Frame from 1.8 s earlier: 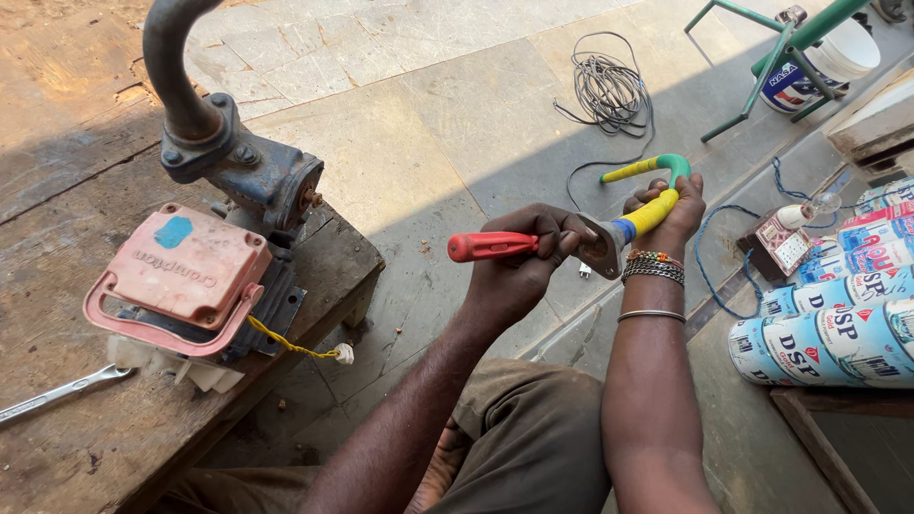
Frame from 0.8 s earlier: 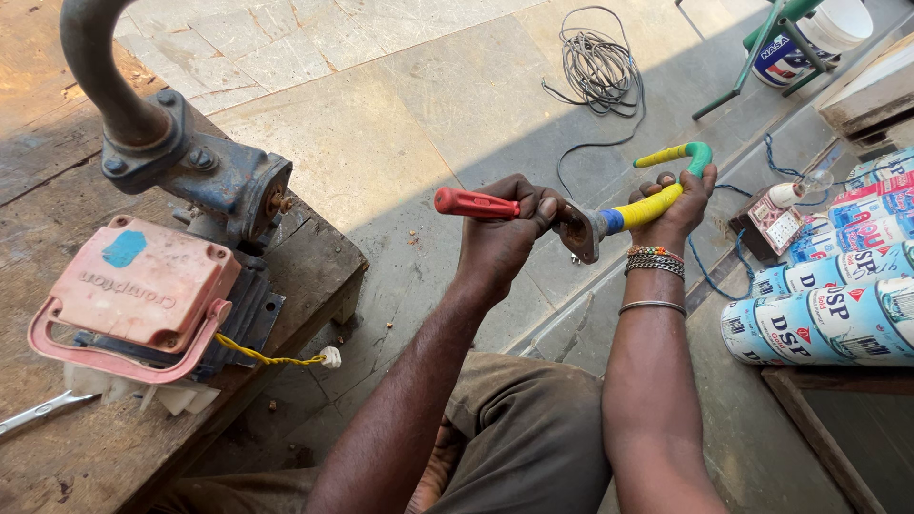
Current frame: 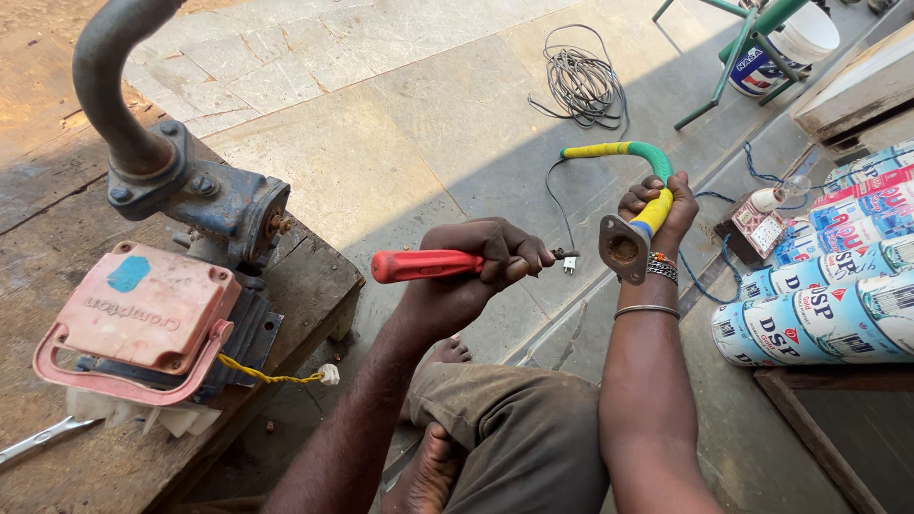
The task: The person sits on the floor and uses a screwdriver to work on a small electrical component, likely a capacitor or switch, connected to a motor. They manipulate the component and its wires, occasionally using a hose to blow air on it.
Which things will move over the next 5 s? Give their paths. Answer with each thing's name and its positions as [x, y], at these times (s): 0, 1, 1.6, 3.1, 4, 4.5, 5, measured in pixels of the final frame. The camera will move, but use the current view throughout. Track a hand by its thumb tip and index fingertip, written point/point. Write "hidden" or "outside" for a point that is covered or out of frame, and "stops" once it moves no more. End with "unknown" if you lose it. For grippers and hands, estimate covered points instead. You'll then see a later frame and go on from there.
red-handled screwdriver: [464, 263] [577, 284] [521, 291] [306, 491] outside outside outside
green and yellow hose with metal flange: [656, 157] [653, 164] [652, 161] [666, 244] [654, 272] stops
left hand: [529, 265]/[486, 274] [609, 279]/[626, 272] [584, 278]/[553, 292] [285, 499]/[304, 509] outside outside outside
right hand: [673, 172]/[661, 178] [680, 175]/[659, 189] [676, 175]/[653, 188] [568, 247]/[576, 247] [596, 247]/[600, 247] [600, 258]/[601, 258] [604, 260]/[605, 259]

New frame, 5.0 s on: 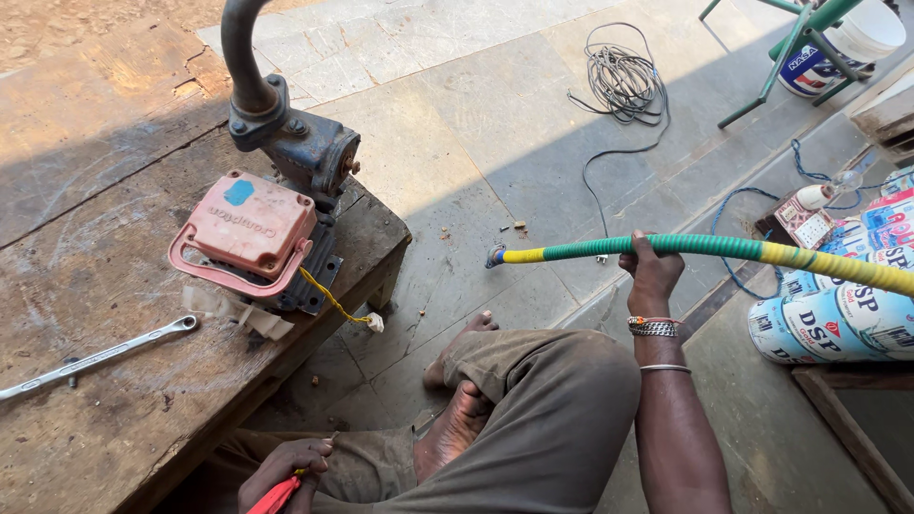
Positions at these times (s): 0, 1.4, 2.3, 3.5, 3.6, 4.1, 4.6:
red-handled screwdriver: [290, 485] hidden [421, 324] [460, 291] [465, 288] [496, 286] [490, 267]
green and yellow hose with metal flange: [685, 244] [711, 169] [807, 218] [744, 221] [712, 228] [676, 227] [670, 226]
small crumpled wad of debris: hidden hidden hidden hidden hidden [537, 263] [522, 252]
left hand: [320, 463]/[316, 461] [347, 416]/[350, 400] [442, 312]/[448, 310] [454, 260]/[470, 258] [456, 255]/[469, 259] [533, 284]/[536, 258] [526, 266]/[521, 255]
right hand: [638, 230]/[639, 231] [667, 172]/[665, 176] [713, 189]/[701, 209] [773, 214]/[738, 203] [764, 222]/[725, 210] [708, 211]/[678, 214] [689, 209]/[673, 216]

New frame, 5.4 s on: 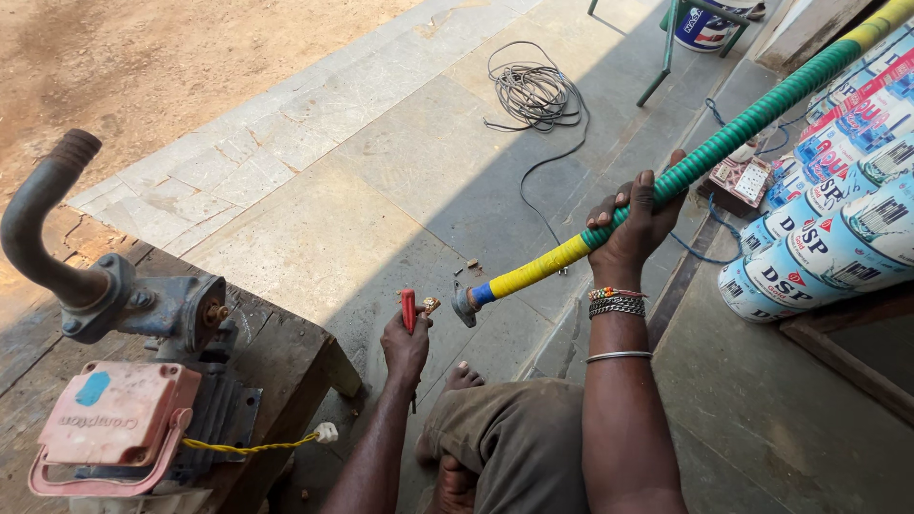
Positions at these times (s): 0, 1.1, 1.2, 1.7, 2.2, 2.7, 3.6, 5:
red-handled screwdriver: [410, 321] [364, 447] [371, 449] [399, 449] [419, 287] [456, 273] [85, 477] [454, 331]
green and yellow hose with metal flange: [685, 171] [545, 184] [540, 198] [550, 199] [619, 228] [558, 268] [714, 160] [633, 188]
small crumpled wad of debris: [430, 304] [396, 300] stops
left hand: [422, 313]/[418, 313] [384, 437]/[387, 427] [389, 441]/[391, 432] [416, 447]/[409, 434] [423, 291]/[417, 283] [453, 278]/[447, 274] [150, 414]/[130, 379] [481, 322]/[472, 301]
right hand: [647, 171]/[680, 153] [493, 227]/[501, 234] [490, 235]/[502, 240] [509, 222]/[521, 234] [631, 171]/[638, 181] [595, 179]/[603, 179] [703, 126]/[715, 132] [625, 198]/[617, 208]

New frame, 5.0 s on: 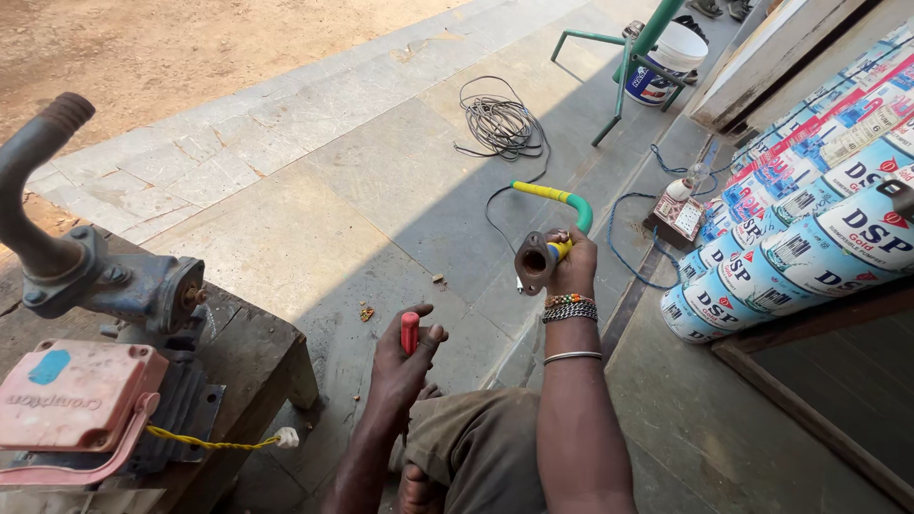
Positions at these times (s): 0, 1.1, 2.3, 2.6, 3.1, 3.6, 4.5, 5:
red-handled screwdriver: [410, 340] [450, 363] [358, 317] [380, 315] [317, 444] outside outside outside
green and yellow hose with metal flange: [583, 211] [559, 191] [656, 133] [627, 128] [563, 204] [553, 219] [525, 216] [504, 227]
left hand: [437, 331]/[428, 311] [471, 401]/[424, 390] [259, 306]/[290, 293] [304, 310]/[328, 302] [288, 431]/[299, 435] [263, 483]/[276, 486] [322, 483]/[326, 493] [336, 492]/[335, 501]
right hand: [575, 220]/[568, 229] [592, 209]/[575, 210] [605, 195]/[597, 197] [580, 176]/[578, 173] [500, 216]/[514, 213] [511, 210]/[519, 215] [492, 213]/[506, 223] [482, 226]/[503, 234]

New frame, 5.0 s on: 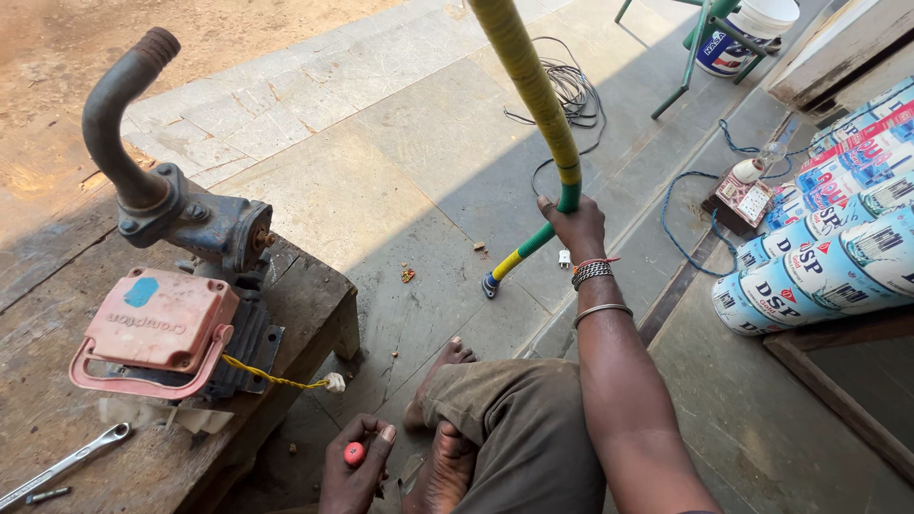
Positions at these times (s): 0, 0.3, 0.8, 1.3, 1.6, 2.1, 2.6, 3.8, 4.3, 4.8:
red-handled screwdriver: [357, 457] [355, 461] [360, 464] [366, 464] [367, 468] [387, 421] [397, 407] [585, 336] [589, 355] [529, 369]
green and yellow hose with metal flange: [568, 197] [569, 192] [605, 175] [618, 194] [630, 207] [692, 212] [649, 227] [548, 217] [548, 207] [559, 205]
left hand: [391, 430]/[389, 438] [390, 437]/[388, 441] [396, 442]/[392, 446] [401, 445]/[397, 448] [401, 450]/[396, 453] [414, 407]/[408, 383] [377, 372]/[387, 352] [634, 321]/[591, 286] [639, 339]/[597, 290] [575, 345]/[531, 314]
right hand: [546, 194]/[567, 204] [551, 184]/[572, 184] [572, 157]/[595, 171] [602, 174]/[608, 187] [620, 183]/[619, 192] [724, 159]/[703, 183] [712, 179]/[675, 187] [532, 201]/[525, 188] [533, 195]/[523, 179] [543, 189]/[542, 172]

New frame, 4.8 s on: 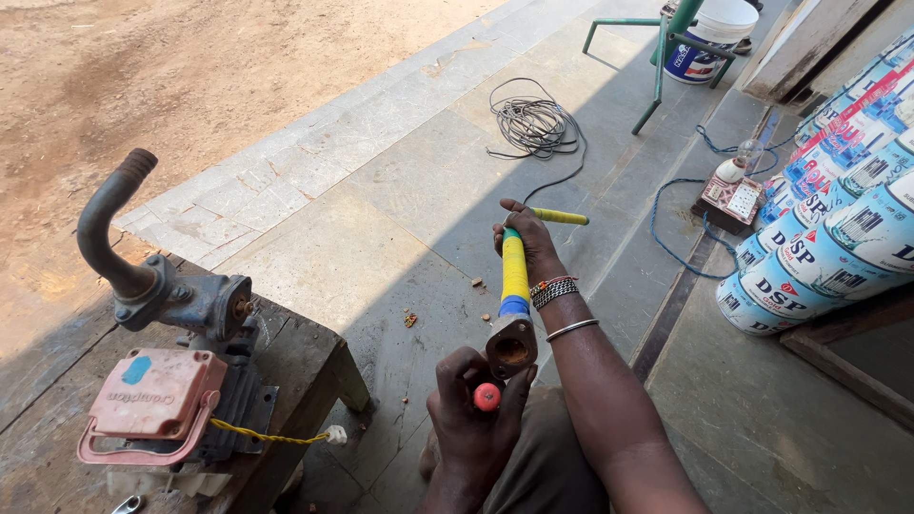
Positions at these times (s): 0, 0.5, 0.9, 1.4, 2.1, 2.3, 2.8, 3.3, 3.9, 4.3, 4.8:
red-handled screwdriver: [487, 398] [455, 399] [411, 401] [407, 431] [405, 473] [408, 467] [408, 467] [411, 482] [417, 482] [420, 484] [391, 457]
green and yellow hose with metal flange: [511, 233] [544, 210] [559, 175] [575, 172] [499, 220] [501, 217] [492, 234] [493, 234] [507, 209] [510, 208] [581, 211]
left hand: [529, 369]/[483, 344] [468, 390]/[468, 374] [428, 382]/[423, 376] [425, 420]/[419, 399] [423, 466]/[424, 444] [438, 452]/[443, 433] [444, 448]/[447, 433] [429, 477]/[430, 455] [436, 476]/[435, 457] [438, 479]/[436, 459] [409, 448]/[401, 429]
right hand: [505, 217]/[504, 201] [535, 201]/[542, 186] [527, 196]/[544, 161] [542, 183]/[552, 170] [494, 220]/[500, 205] [489, 220]/[497, 205] [472, 228]/[479, 219] [468, 232]/[476, 222] [486, 206]/[495, 196] [488, 207]/[499, 196] [577, 181]/[588, 176]

